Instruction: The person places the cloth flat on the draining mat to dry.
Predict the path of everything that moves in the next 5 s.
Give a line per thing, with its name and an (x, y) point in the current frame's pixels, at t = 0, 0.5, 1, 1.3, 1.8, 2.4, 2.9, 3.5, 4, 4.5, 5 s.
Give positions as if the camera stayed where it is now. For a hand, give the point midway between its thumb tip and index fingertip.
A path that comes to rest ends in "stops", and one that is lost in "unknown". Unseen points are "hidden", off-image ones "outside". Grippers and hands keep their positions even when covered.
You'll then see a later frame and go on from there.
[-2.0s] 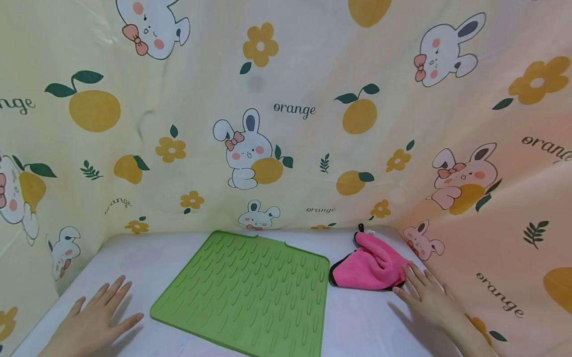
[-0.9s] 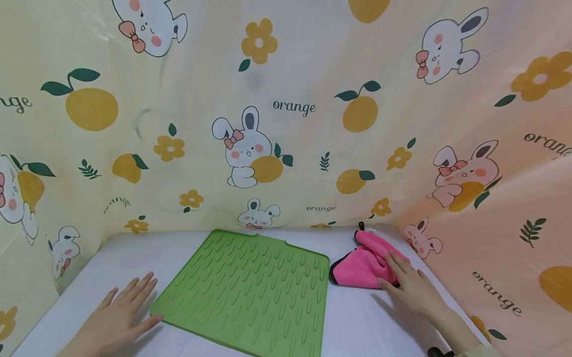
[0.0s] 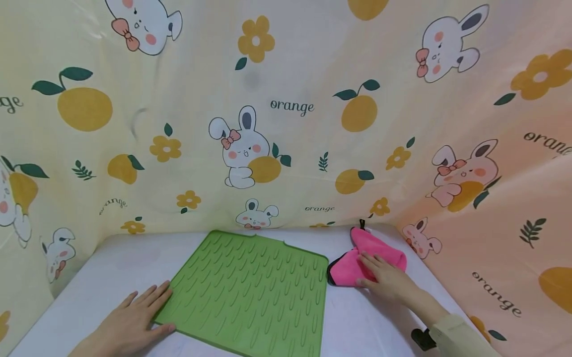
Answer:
pink cloth with black trim: (366, 259) (366, 259) (366, 257) (361, 256) (358, 253) (321, 244) (278, 251) (261, 269) (262, 276) (264, 277) (268, 276)
right hand: (362, 269) (360, 271) (363, 269) (367, 262) (369, 249) (335, 239) (290, 245) (269, 270) (267, 282) (283, 268) (301, 284)

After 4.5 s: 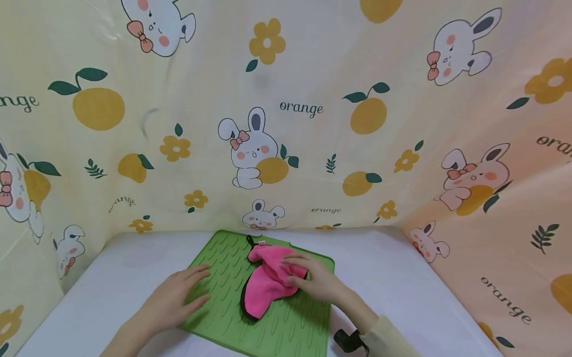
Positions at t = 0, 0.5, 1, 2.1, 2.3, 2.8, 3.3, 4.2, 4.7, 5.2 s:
pink cloth with black trim: (271, 278) (275, 277) (275, 276) (274, 275) (274, 275) (273, 273) (270, 278) (266, 293) stops
left hand: (217, 285) (260, 295) (262, 313) (254, 307) (247, 300) (236, 287) (230, 284) (219, 301) (221, 288) (222, 296)
right hand: (290, 270) (307, 286) (302, 290) (302, 288) (302, 289) (311, 289) (315, 296) (310, 322) (300, 318) (307, 335)

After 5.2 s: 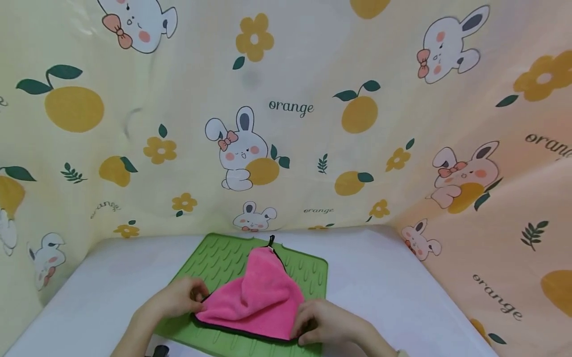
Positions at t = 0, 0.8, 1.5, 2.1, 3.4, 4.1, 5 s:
pink cloth with black trim: (256, 298) (255, 300) (250, 294) (245, 305) (244, 305) (245, 304) (246, 300)
left hand: (213, 302) (208, 303) (195, 288) (182, 310) (222, 271) (225, 287) (225, 286)
right hand: (300, 340) (300, 342) (294, 345) outside (287, 268) (277, 251) (283, 248)

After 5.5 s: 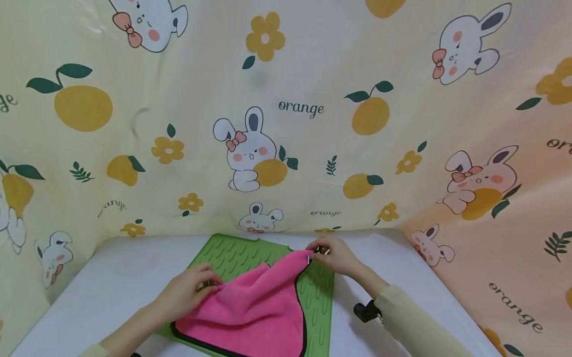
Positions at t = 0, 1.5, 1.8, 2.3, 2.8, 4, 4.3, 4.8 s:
pink cloth with black trim: (252, 305) (255, 311) (256, 311) (255, 308) (252, 302) (250, 294) stops
left hand: (226, 287) (260, 272) (262, 273) (255, 267) (243, 249) (239, 242) stops
right hand: (313, 253) (325, 280) (324, 281) (324, 280) (326, 271) (316, 259) stops

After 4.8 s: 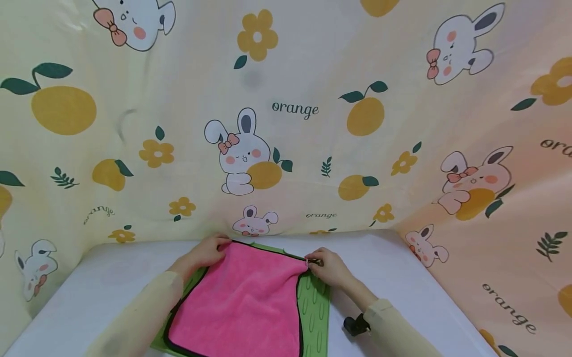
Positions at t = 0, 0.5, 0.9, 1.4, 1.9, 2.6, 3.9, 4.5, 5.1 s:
left hand: (234, 246) (229, 261) (214, 298) (189, 337) (181, 348) (177, 342) (187, 320) stops
right hand: (313, 261) (318, 280) (310, 329) outside outside outside (315, 266) (312, 267) (317, 260)

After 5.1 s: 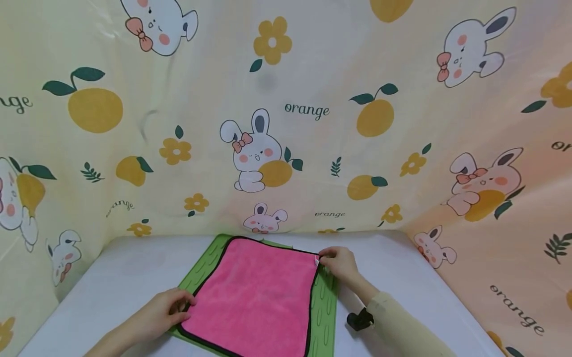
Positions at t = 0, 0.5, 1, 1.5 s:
right hand: (325, 257) (325, 262) (321, 274) (305, 325)

